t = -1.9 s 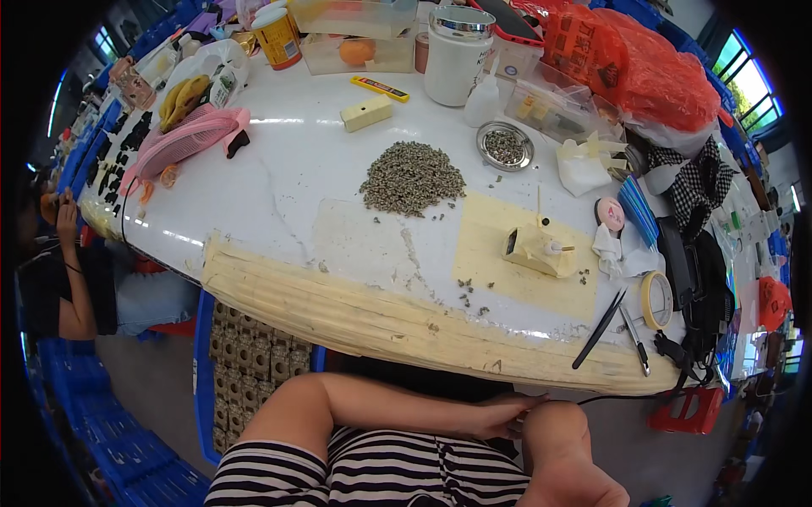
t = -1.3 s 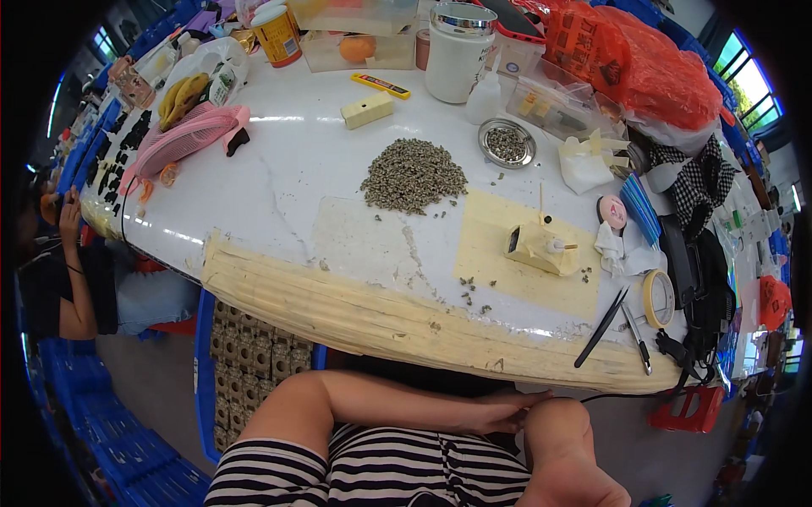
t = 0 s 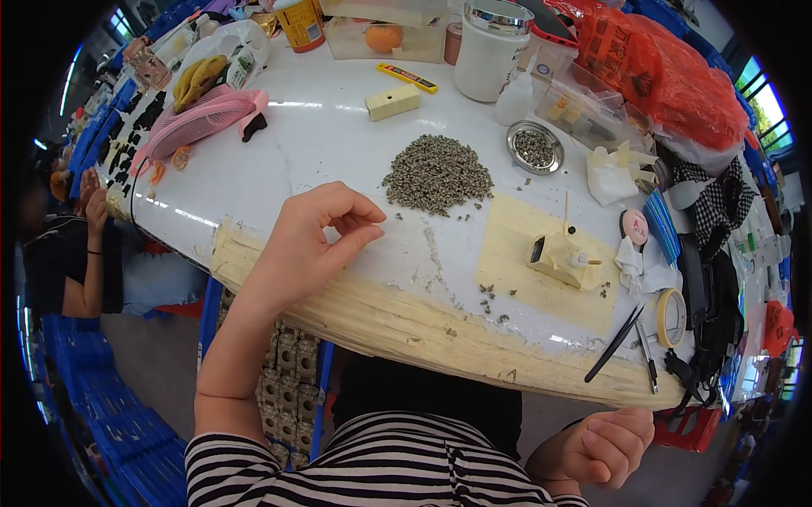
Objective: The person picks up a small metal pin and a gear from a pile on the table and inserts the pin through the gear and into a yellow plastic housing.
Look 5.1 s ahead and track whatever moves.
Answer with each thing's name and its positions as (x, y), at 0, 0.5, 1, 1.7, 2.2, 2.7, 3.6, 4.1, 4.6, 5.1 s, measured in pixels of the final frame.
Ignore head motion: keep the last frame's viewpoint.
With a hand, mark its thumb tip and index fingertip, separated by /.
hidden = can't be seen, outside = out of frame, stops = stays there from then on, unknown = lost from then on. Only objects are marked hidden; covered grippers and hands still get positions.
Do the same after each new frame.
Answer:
small metal gear piece: (398, 217) (398, 210) (410, 211) (505, 254) (527, 280) (526, 289) (530, 290) stops
left hand: (374, 234)/(375, 221) (396, 219)/(398, 213) (399, 218)/(402, 209) (486, 256)/(493, 242) (508, 288)/(511, 253) (510, 301)/(507, 260) (516, 303)/(522, 297) stops
right hand: (601, 472)/(589, 435) (600, 440)/(584, 418) (595, 430)/(579, 413) (540, 341)/(547, 333) (524, 300)/(536, 284) (525, 296)/(536, 292) (527, 301)/(539, 292) stops

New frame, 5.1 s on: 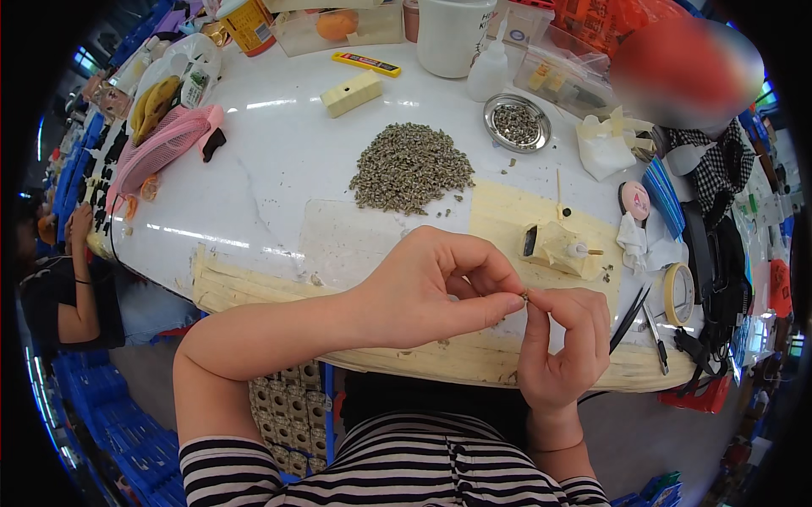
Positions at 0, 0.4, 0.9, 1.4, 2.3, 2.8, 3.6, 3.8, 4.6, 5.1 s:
small metal gear piece: (524, 295) (524, 293) (523, 291) (520, 294) (518, 283) (519, 282) (514, 280) (514, 279) (517, 292) (521, 302)
left hand: (506, 310)/(512, 298) (506, 306)/(510, 292) (502, 304)/(509, 292) (503, 306)/(506, 294) (497, 293)/(506, 276) (501, 291)/(507, 277) (498, 292)/(505, 276) (494, 292)/(505, 275) (502, 304)/(507, 291) (500, 307)/(515, 295)
right hand: (529, 300)/(536, 291) (525, 299)/(537, 289) (526, 296)/(535, 290) (526, 297)/(534, 288) (523, 299)/(531, 281) (524, 303)/(535, 282) (521, 306)/(526, 274) (520, 306)/(527, 274) (522, 302)/(533, 290) (524, 301)/(536, 297)

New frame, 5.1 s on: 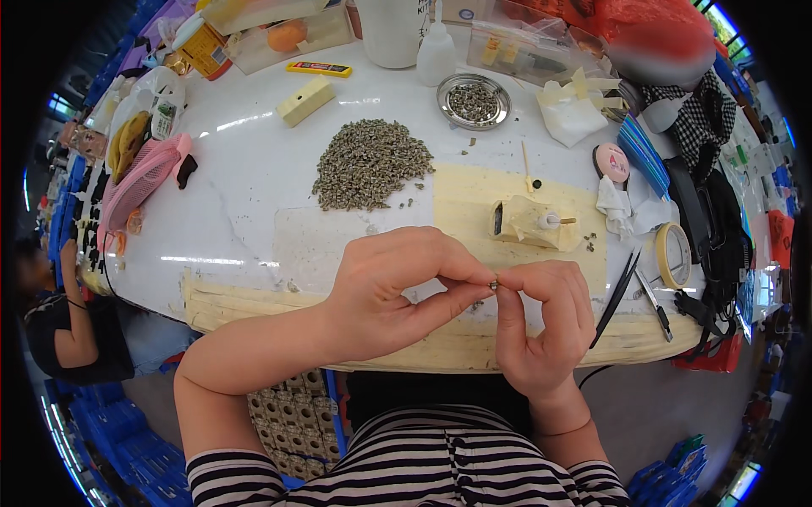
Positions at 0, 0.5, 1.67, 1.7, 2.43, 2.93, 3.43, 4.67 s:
small metal gear piece: (494, 284) (490, 282) (492, 278) (491, 278) (485, 270) (486, 272) (488, 282) (487, 280)
left hand: (473, 292)/(484, 277) (467, 298)/(474, 278) (470, 295)/(477, 277) (469, 295)/(477, 276) (464, 281)/(470, 267) (460, 277)/(469, 267) (462, 285)/(471, 276) (461, 286)/(469, 276)

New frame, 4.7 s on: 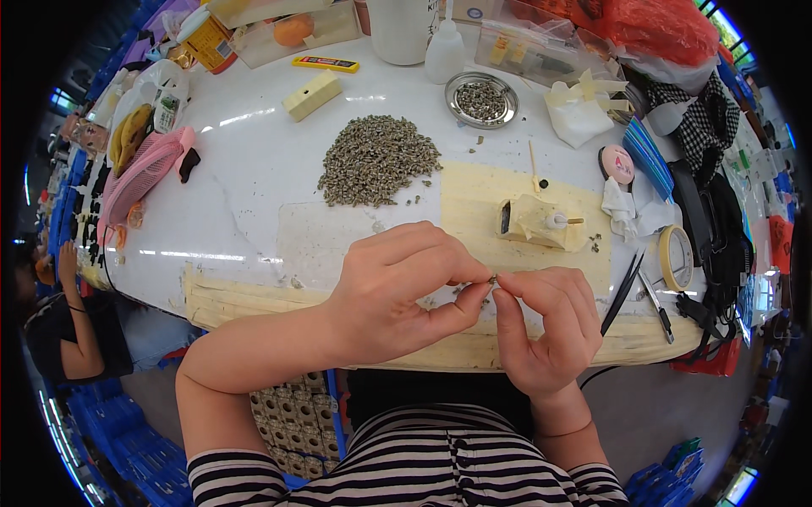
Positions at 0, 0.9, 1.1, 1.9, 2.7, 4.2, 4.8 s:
left hand: (467, 284)/(477, 274) (473, 291)/(480, 280) (474, 288)/(479, 277) (479, 303)/(494, 293) (474, 294)/(485, 282) (463, 287)/(482, 277) (462, 282)/(477, 271)

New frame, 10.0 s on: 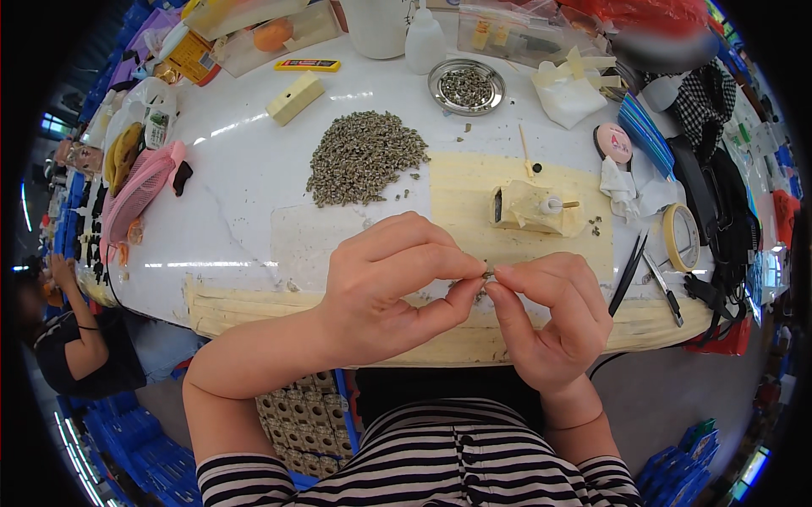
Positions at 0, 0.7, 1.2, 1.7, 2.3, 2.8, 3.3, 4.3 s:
small metal gear piece: (487, 275) (465, 257) (469, 248) (477, 262) (478, 265) (480, 265) (476, 262) (468, 262)
short wooden pin: (571, 204) (571, 204) (571, 204) (555, 261) (533, 260) (537, 259) (571, 203) (566, 196)
left hand: (460, 280)/(476, 266) (447, 264)/(453, 254) (447, 255)/(455, 247) (449, 265)/(466, 255) (450, 271)/(469, 257) (451, 271)/(466, 258) (450, 265)/(464, 255) (444, 268)/(456, 259)
right hand: (485, 285)/(502, 272) (535, 262)/(550, 247) (570, 208)/(581, 198) (555, 258)/(566, 258) (529, 257)/(542, 260) (536, 253)/(547, 257) (582, 197)/(596, 199) (477, 282)/(480, 260)

